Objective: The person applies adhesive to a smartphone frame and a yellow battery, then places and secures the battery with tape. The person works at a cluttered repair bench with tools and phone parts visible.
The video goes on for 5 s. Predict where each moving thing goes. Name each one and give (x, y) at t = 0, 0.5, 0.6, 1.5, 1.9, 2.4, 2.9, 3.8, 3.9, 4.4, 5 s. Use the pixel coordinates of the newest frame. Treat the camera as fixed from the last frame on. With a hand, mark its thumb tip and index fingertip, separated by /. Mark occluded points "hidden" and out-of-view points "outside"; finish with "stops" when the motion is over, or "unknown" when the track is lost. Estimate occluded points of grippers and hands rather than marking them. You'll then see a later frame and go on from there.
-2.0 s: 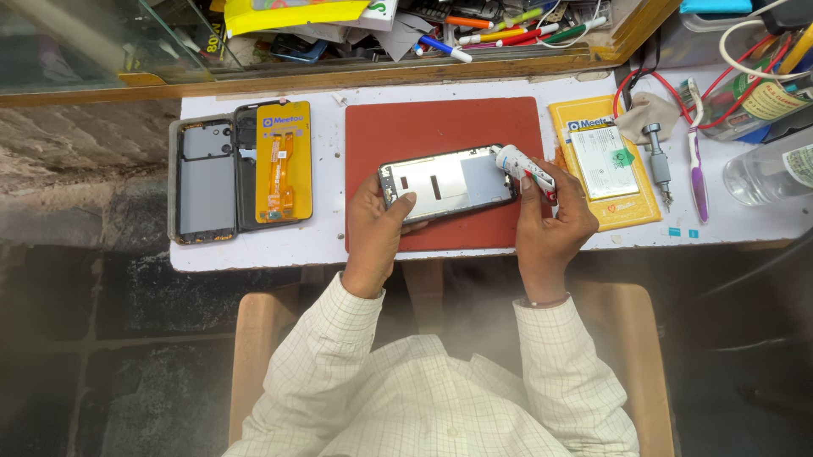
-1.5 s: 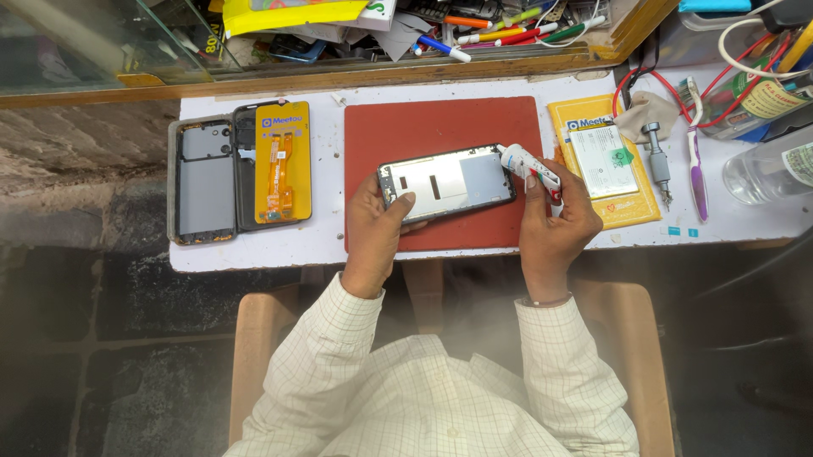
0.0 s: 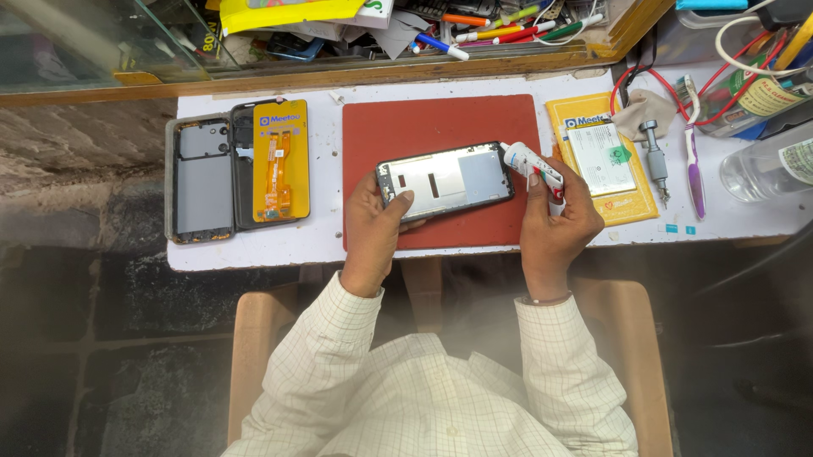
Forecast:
smartphone frame: (445, 182) (443, 181) (443, 181) (441, 180) (430, 160) (451, 165) (451, 172) (455, 159) (456, 157) (421, 158) (431, 163)
white glue tube: (533, 169) (535, 171) (535, 173) (538, 180) (600, 208) (557, 201) (569, 212) (589, 213) (594, 211) (490, 197) (452, 186)
left hand: (408, 192)/(404, 170) (406, 192)/(402, 168) (406, 191)/(402, 168) (406, 191)/(402, 170) (403, 180)/(390, 165) (448, 236)/(390, 188) (442, 206)/(385, 153) (465, 193)/(431, 124) (471, 180)/(423, 116) (368, 168)/(430, 158) (382, 177)/(431, 180)
right hand: (534, 175)/(550, 160) (535, 177)/(551, 164) (537, 178)/(551, 163) (543, 191)/(555, 172) (606, 220)/(619, 195) (563, 207)/(578, 184) (583, 221)/(584, 193) (607, 226)/(608, 196) (611, 226)/(613, 193) (499, 214)/(516, 190) (458, 199)/(469, 172)

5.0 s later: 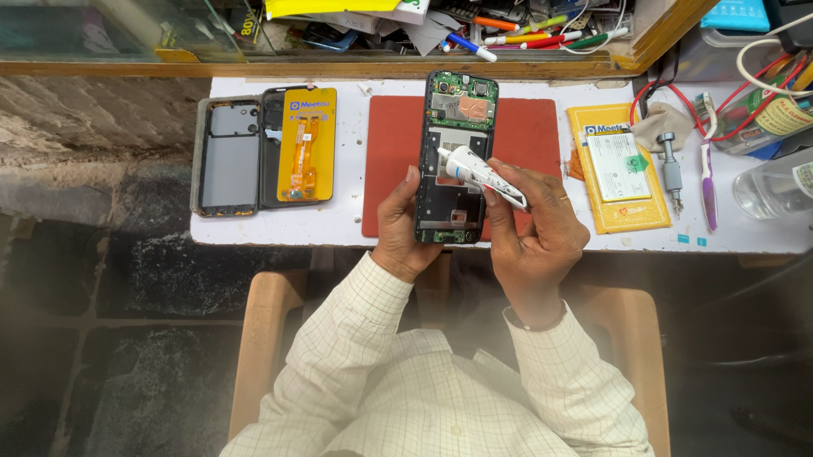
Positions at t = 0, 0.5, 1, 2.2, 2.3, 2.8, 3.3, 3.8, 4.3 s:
smartphone frame: (456, 157) (441, 148) (447, 150) (438, 147) (438, 148) (447, 146) (468, 129) (399, 145) (392, 157)
white glue tube: (481, 175) (498, 220) (482, 221) (520, 211) (514, 215) (503, 206) (619, 203) (597, 203) (589, 187)
yellow phone display panel with flex cable: (306, 145) (306, 145) (306, 145) (306, 145) (306, 145) (306, 145) (306, 145) (306, 145) (310, 127)
left hand: (408, 168)/(453, 175) (395, 156)/(457, 144) (400, 159)/(464, 147) (392, 157)/(452, 140) (392, 156)/(452, 140) (410, 161)/(438, 125) (467, 166)/(456, 70) (426, 163)/(364, 115) (354, 129)/(283, 107)
right hand: (486, 189)/(501, 162) (502, 230)/(519, 211) (486, 232)/(498, 210) (525, 224)/(541, 202) (520, 227)/(534, 205) (519, 217)/(518, 191) (633, 212)/(636, 175) (609, 212)/(615, 177) (609, 201)/(604, 171)

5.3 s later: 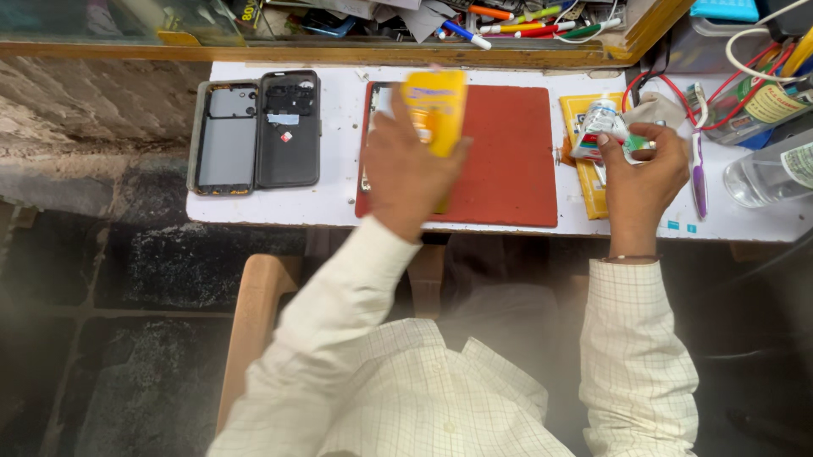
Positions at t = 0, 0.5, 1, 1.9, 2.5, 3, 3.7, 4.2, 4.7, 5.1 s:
yellow phone display panel with flex cable: (432, 133) (479, 147) (474, 149) (471, 132) stops
left hand: (467, 144)/(388, 87) (502, 154)/(457, 131) (470, 188)/(448, 126) (446, 222)/(463, 203) (453, 235)/(463, 207) (456, 237)/(462, 215) (452, 235)/(461, 212) (445, 236)/(456, 206) (461, 201)/(445, 187) (472, 208)/(464, 189)
right hand: (601, 140)/(632, 129) (533, 191)/(551, 174) (482, 194)/(508, 142) (503, 206)/(504, 197) (465, 190)/(472, 185) (458, 180)/(475, 186) (516, 163)/(514, 159) (576, 205)/(561, 186) (551, 238)/(558, 205) (569, 223)/(572, 212)

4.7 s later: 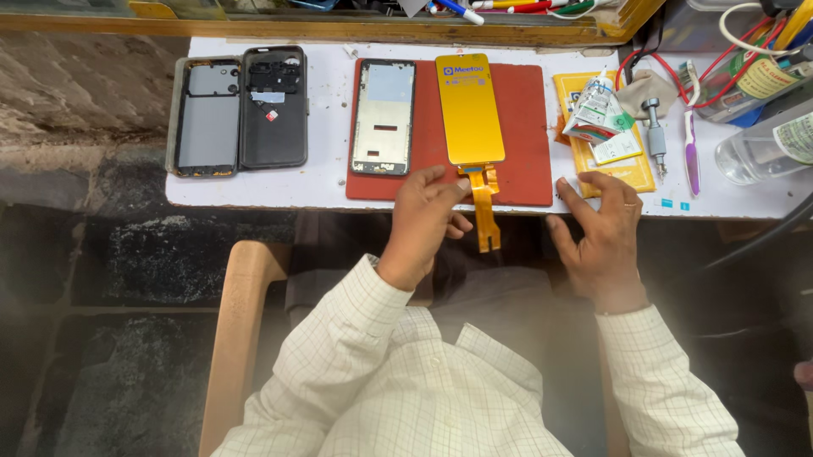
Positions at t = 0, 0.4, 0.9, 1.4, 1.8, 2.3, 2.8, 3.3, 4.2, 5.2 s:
small metal tweezers: hidden (575, 198) (497, 164) (491, 162) (489, 161) (488, 163) (488, 162) (488, 162) (494, 163) (482, 183)
left hand: (462, 181)/(444, 168) (473, 188)/(465, 170) (473, 200)/(473, 176) (471, 199)/(472, 175) (472, 199)/(470, 175) (472, 199)/(470, 176) (471, 199)/(470, 176) (471, 201)/(470, 176) (470, 195)/(466, 180) (454, 198)/(460, 171)
right hand: (552, 219)/(560, 185) (571, 204)/(574, 192) (503, 163)/(499, 156) (496, 159)/(495, 154) (495, 162)/(494, 156) (497, 163)/(495, 156) (496, 160)/(495, 156) (496, 160)/(493, 157) (500, 164)/(499, 161) (484, 185)/(485, 176)

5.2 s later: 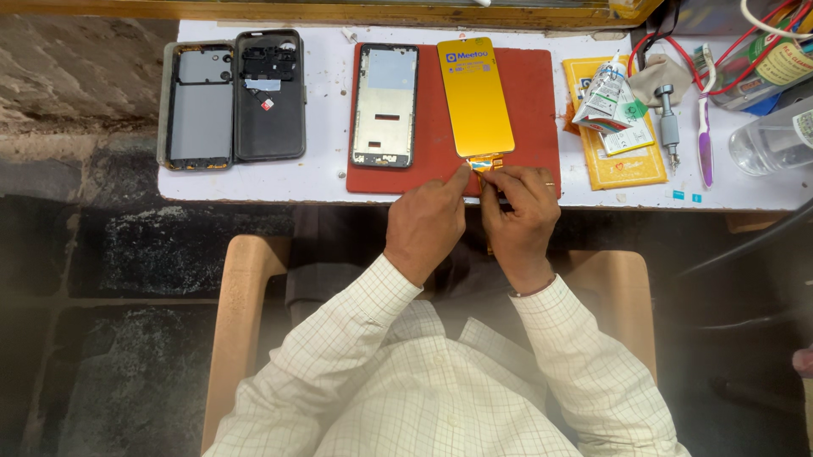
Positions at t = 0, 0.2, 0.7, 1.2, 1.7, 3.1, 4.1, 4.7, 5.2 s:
small metal tweezers: (485, 180) (485, 180) (482, 179) (484, 180) (484, 181) (490, 180) (489, 175) (524, 116) (551, 70)
left hand: (457, 195)/(463, 167) (458, 195)/(464, 166) (457, 196)/(463, 169) (458, 198)/(463, 168) (458, 198)/(463, 170) (462, 196)/(465, 173) (425, 123)/(430, 108) (263, 47)/(264, 61) (294, 77)/(286, 59)
right hand: (487, 182)/(488, 173) (487, 181)/(488, 173) (487, 182)/(488, 175) (487, 181)/(490, 174) (487, 182)/(488, 175) (490, 177)/(492, 174) (490, 176)/(493, 173) (624, 117)/(632, 111) (558, 66)/(558, 65)

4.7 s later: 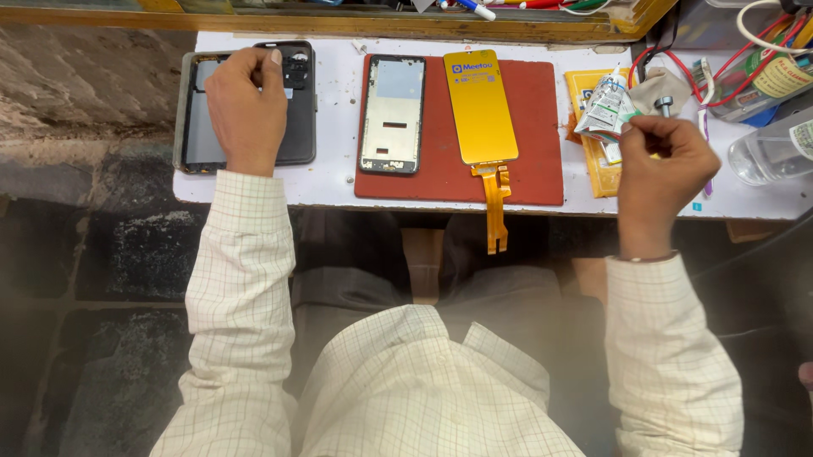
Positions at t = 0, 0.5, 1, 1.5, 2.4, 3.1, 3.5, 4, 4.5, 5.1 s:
yellow phone display panel with flex cable: (480, 108) (480, 108) (480, 108) (480, 108) (480, 111) (537, 161) (544, 120) (522, 59) (482, 101) (487, 97)
small metal tweezers: (530, 124) (557, 80) (543, 64) stops
left hand: (278, 56)/(278, 69) (306, 85)/(299, 68) (293, 80)/(285, 76) (257, 80)/(251, 84) (428, 222)/(434, 195) (532, 151)/(598, 106) (579, 126)/(630, 94) (541, 21)/outside (478, 49)/(474, 35) (487, 54)/(479, 29)
right hand: (628, 127)/(636, 121) (564, 77)/(564, 76) (566, 61)/(589, 40) (640, 138)/(629, 129) (501, 229)/(543, 199) (643, 179)/(689, 99) (701, 74)/(715, 63) (704, 18)/outside (509, 63)/(523, 8) outside

